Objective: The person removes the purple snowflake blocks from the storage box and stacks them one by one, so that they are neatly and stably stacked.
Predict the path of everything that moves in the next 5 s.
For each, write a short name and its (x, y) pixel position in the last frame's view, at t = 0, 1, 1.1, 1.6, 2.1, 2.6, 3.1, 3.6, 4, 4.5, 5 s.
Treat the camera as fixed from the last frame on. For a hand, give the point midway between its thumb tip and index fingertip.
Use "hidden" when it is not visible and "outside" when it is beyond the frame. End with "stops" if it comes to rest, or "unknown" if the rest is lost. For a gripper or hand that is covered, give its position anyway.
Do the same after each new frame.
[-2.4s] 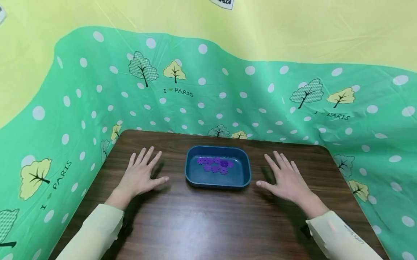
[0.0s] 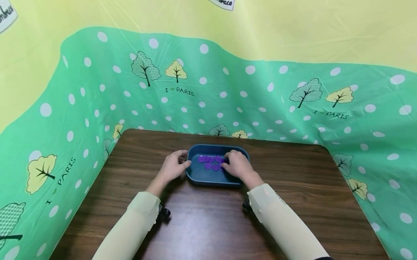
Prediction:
purple snowflake block: hidden (224, 161) (224, 160) (226, 160) (230, 157) (242, 155) (256, 157) (262, 165) stops
right hand: (229, 161) (229, 162) (228, 162) (230, 162) (235, 158) (248, 156) (263, 158) (270, 166) stops

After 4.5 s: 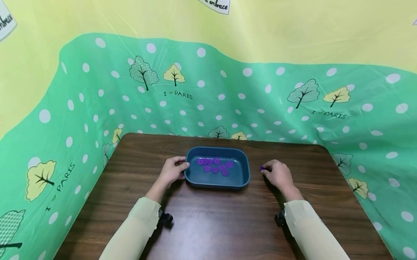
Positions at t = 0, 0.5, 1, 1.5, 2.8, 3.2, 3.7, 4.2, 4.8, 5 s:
purple snowflake block: (225, 173) (225, 173) (225, 173) (225, 173) hidden (224, 169) (224, 169) (225, 166) (233, 161) (239, 160)
right hand: (270, 170) (270, 170) (268, 162) (248, 159) (228, 173) (228, 173) (228, 173) (229, 168) (238, 162) (243, 161)

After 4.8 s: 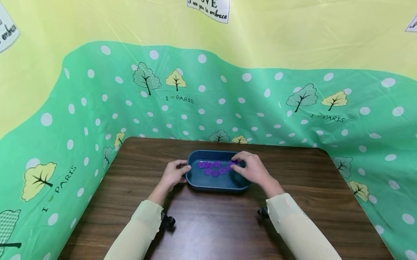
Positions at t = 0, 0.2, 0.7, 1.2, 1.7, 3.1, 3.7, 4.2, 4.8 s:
purple snowflake block: (233, 163) (239, 162) (253, 164) (263, 170) stops
right hand: (238, 164) (243, 164) (259, 165) (271, 171) (272, 173) (271, 171) (262, 163) (246, 161) (231, 167)

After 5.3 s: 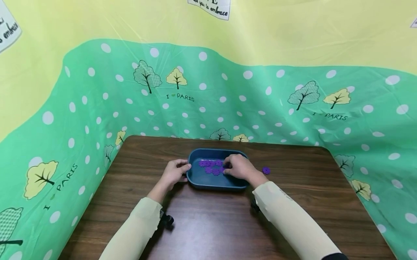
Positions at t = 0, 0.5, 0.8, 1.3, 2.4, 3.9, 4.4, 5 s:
purple snowflake block: (223, 169) (224, 168) (224, 168) (223, 167) (230, 162) (259, 163) (266, 166) (266, 169)
right hand: (229, 169) (228, 170) (227, 171) (228, 171) (234, 163) (266, 165) (273, 168) (274, 171)

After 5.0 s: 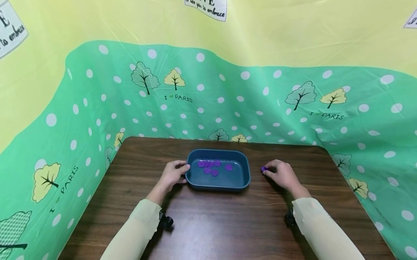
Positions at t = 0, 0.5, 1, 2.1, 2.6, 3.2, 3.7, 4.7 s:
right hand: (272, 170) (272, 171) (272, 171) (263, 160) (251, 158) (238, 160) (233, 165) (231, 169)

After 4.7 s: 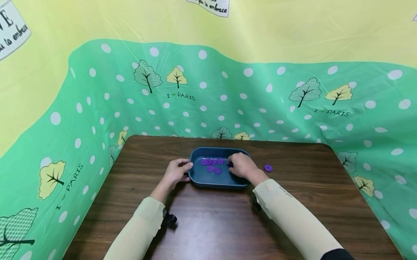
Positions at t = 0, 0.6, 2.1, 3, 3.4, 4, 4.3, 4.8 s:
purple snowflake block: (231, 165) (230, 166) (228, 163) (239, 160) (247, 159) (257, 160) (262, 162) (268, 165)
right hand: (235, 168) (235, 169) (234, 165) (243, 162) (252, 161) (263, 162) (269, 163) (274, 166)

